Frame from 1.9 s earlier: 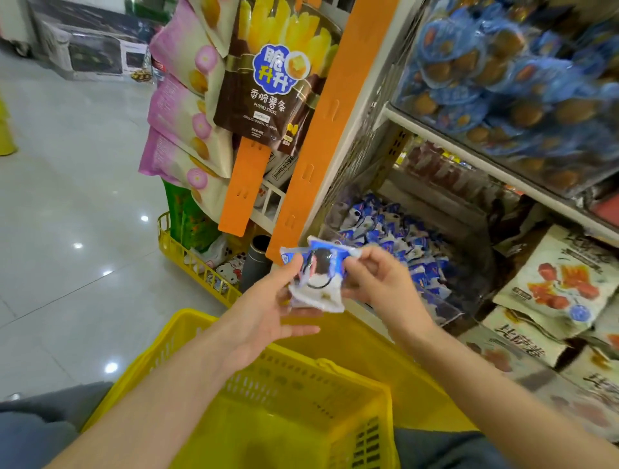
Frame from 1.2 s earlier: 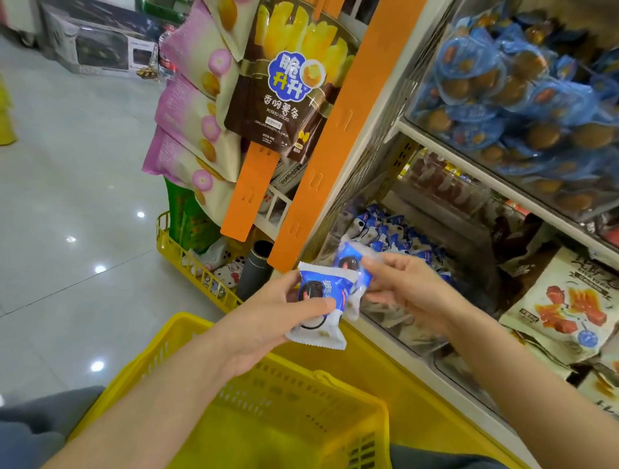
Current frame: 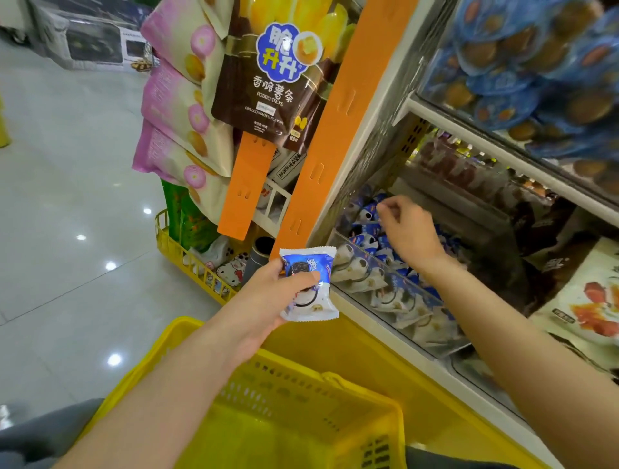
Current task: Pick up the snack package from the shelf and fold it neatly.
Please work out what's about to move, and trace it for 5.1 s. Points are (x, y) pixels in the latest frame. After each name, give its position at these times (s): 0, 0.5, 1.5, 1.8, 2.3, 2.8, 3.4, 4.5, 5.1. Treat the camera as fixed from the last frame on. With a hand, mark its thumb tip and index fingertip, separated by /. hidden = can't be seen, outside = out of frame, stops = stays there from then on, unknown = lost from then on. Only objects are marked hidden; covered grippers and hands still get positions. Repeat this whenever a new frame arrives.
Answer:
blue and white cookie packet: (309, 283) (309, 334) (308, 323) (307, 329) (311, 352) (323, 326) (312, 322) (305, 360) (301, 349)
left hand: (321, 276)/(321, 267) (312, 316)/(318, 303) (297, 312)/(298, 306) (299, 315)/(299, 313) (302, 316)/(312, 326) (292, 307)/(297, 334) (300, 314)/(309, 306) (304, 326)/(302, 327) (285, 320)/(293, 322)
right hand: (379, 202)/(378, 204) (322, 306)/(324, 311) (321, 335)/(328, 312) (306, 347)/(327, 293) (311, 326)/(309, 326) (334, 314)/(330, 313) (340, 312)/(333, 302) (304, 339)/(305, 341) (285, 352)/(287, 324)

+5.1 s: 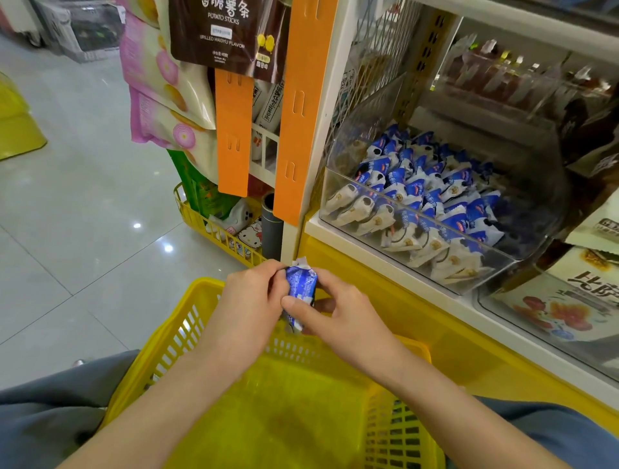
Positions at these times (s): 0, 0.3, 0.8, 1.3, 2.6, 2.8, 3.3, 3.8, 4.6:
blue and white cookie packet: (300, 293) (307, 286) (307, 266) (297, 257) (302, 224) (303, 230) (312, 209) (351, 193) (406, 176)
blue and white cookie packet: hidden hidden hidden hidden (400, 168) (408, 165) (310, 259) (294, 237) (301, 229)
left hand: (282, 266)/(293, 269) (285, 272)/(299, 250) (326, 273)/(322, 249) (292, 249)/(302, 237) (301, 216)/(309, 206) (303, 222)/(310, 215) (332, 240)/(350, 227) (313, 225)/(321, 203) (313, 211)/(310, 193)
right hand: (279, 296)/(283, 270) (295, 284)/(294, 251) (289, 292)/(307, 238) (312, 265)/(313, 251) (385, 176)/(401, 186) (401, 149)/(423, 137) (324, 239)/(326, 222) (363, 181)/(360, 199) (404, 167)/(418, 177)

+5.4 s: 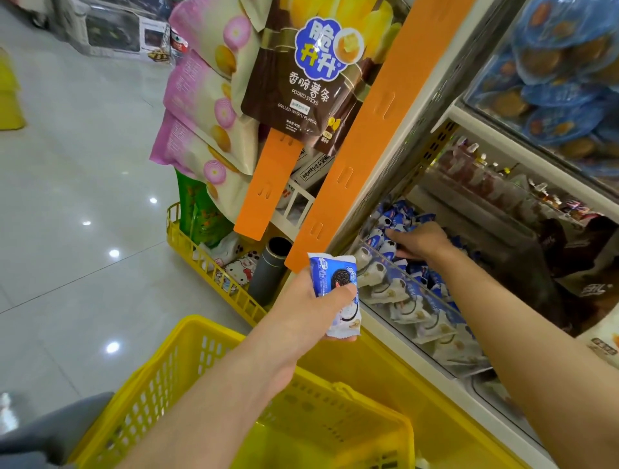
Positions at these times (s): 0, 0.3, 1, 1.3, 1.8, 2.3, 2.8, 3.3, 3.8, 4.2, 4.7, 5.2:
blue and white cookie packet: (336, 295) (338, 299) (341, 329) (336, 352) (348, 349) (327, 342) (319, 375) (323, 387) (322, 333) (339, 341) (334, 353) (326, 365)
left hand: (352, 282)/(345, 265) (355, 288)/(348, 266) (353, 322)/(352, 295) (338, 308)/(344, 320) (357, 327)/(353, 326) (312, 318)/(326, 320) (320, 341)/(330, 357) (322, 337)/(326, 358) (312, 307)/(334, 333) (335, 337)/(342, 326) (343, 348)/(338, 334) (324, 338)/(329, 330)
right hand: (386, 232)/(405, 239) (385, 241)/(396, 244) (357, 297)/(350, 306) (347, 318)/(348, 323) (370, 319)/(366, 323) (324, 375)/(339, 320) (338, 333)/(332, 349) (330, 353)/(330, 351) (338, 353)/(335, 348) (359, 322)/(346, 323) (337, 334)/(342, 336) (322, 342)/(318, 323)

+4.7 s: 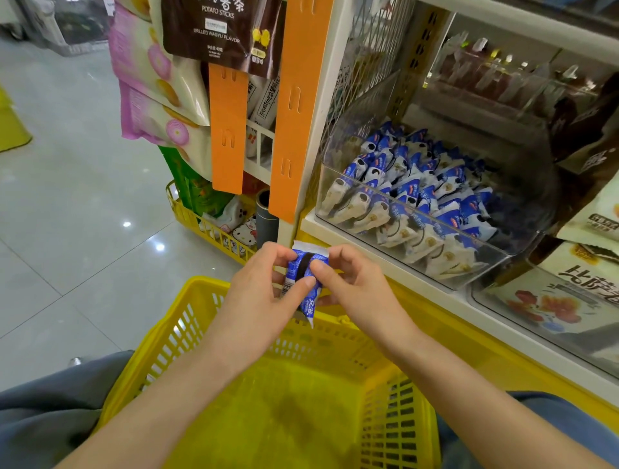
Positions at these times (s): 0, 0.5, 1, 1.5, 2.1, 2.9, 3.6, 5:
blue and white cookie packet: (306, 279) (300, 292) (297, 289) (304, 274) (302, 294) (314, 246) (323, 233) (377, 174)
blue and white cookie packet: hidden hidden hidden hidden hidden hidden (403, 183) (305, 252)
left hand: (314, 274)/(305, 261) (294, 267)/(294, 258) (286, 263)/(290, 256) (295, 258)/(309, 259) (309, 263)/(320, 257) (315, 242)/(313, 235) (323, 226)/(318, 221) (328, 224)/(329, 203)
right hand: (308, 262)/(311, 262) (295, 272)/(293, 257) (284, 287)/(286, 254) (294, 274)/(301, 236) (312, 264)/(313, 266) (372, 200)/(363, 189) (400, 177)/(407, 176) (392, 152)/(383, 176)

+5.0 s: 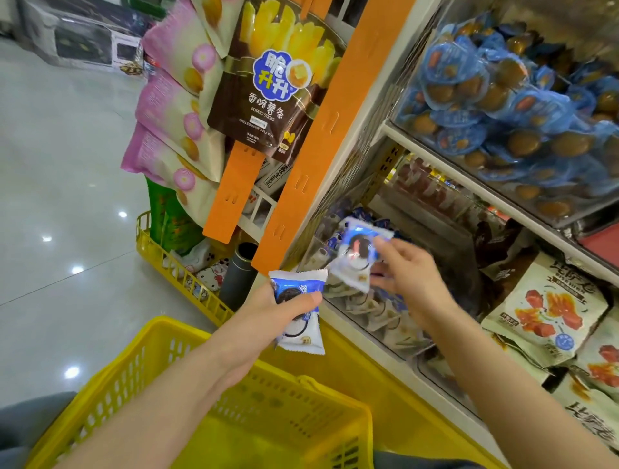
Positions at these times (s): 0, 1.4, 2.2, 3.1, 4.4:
blue and white cookie packet: (299, 310) (298, 309) (292, 340) (295, 312) (304, 334)
left hand: (324, 290)/(323, 273) (308, 287)/(306, 282) (294, 303)/(296, 318) (269, 296)/(276, 308) (284, 305)/(277, 329)
right hand: (372, 240)/(363, 256) (367, 220)/(365, 230) (300, 317)/(299, 319) (290, 333)/(314, 288) (310, 317)/(308, 313)

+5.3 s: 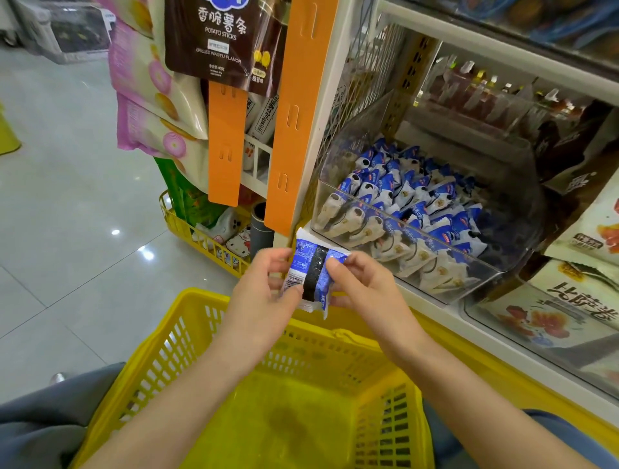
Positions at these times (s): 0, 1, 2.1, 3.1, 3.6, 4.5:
blue and white cookie packet: (313, 272) (309, 295) (307, 282) (311, 241) (300, 253) (321, 212)
blue and white cookie packet: hidden hidden hidden (413, 204) (422, 178) (314, 265)
left hand: (301, 281)/(303, 249) (292, 278)/(307, 265) (301, 252)/(327, 267) (314, 242)/(311, 227) (305, 251)/(304, 246) (341, 265)/(343, 237)
right hand: (325, 261)/(321, 266) (298, 284)/(305, 267) (316, 274)/(310, 257) (402, 205)/(422, 209) (423, 153)/(432, 139) (333, 225)/(317, 233)

